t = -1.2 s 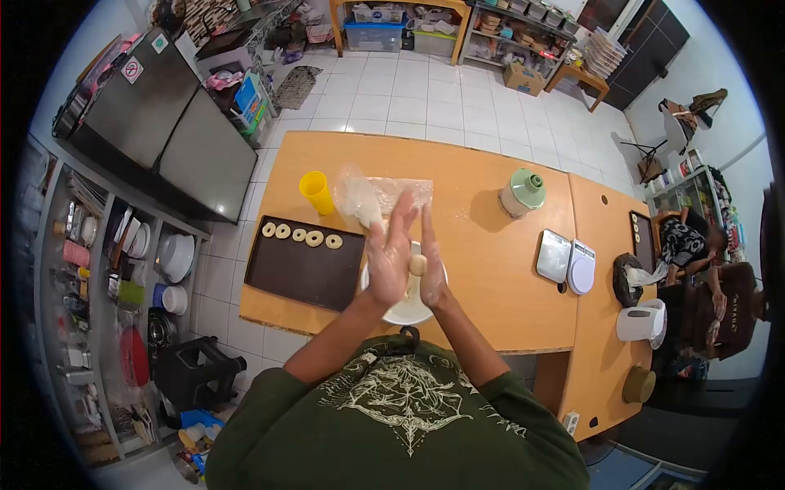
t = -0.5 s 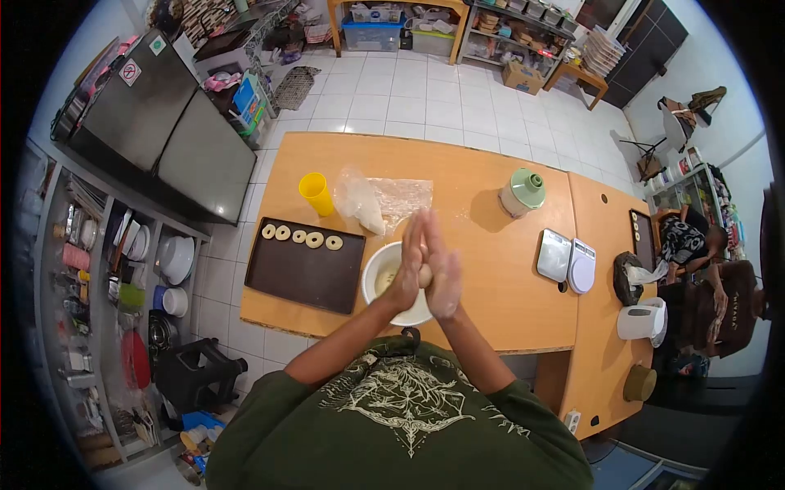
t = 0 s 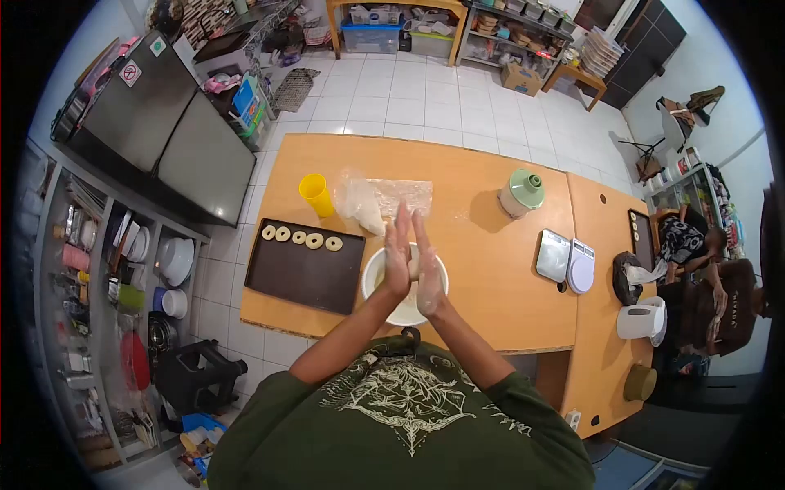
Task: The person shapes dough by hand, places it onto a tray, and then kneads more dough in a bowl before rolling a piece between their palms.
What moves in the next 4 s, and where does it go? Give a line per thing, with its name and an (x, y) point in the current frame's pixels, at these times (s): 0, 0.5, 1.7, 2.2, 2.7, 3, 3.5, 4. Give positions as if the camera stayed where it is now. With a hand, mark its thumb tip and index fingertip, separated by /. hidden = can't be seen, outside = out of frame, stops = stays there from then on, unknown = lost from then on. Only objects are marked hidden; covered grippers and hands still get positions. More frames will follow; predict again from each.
left hand: (390, 226)/(407, 202) (382, 212)/(397, 193) (398, 227)/(410, 201) (389, 216)/(406, 199) (388, 213)/(406, 198) (410, 250)/(417, 218) (418, 265)/(426, 225) (415, 258)/(421, 217)
right hand: (434, 245)/(419, 210) (437, 232)/(423, 208) (443, 240)/(423, 205) (444, 240)/(425, 204) (439, 228)/(423, 206) (452, 214)/(432, 193) (461, 212)/(436, 196) (451, 225)/(434, 199)

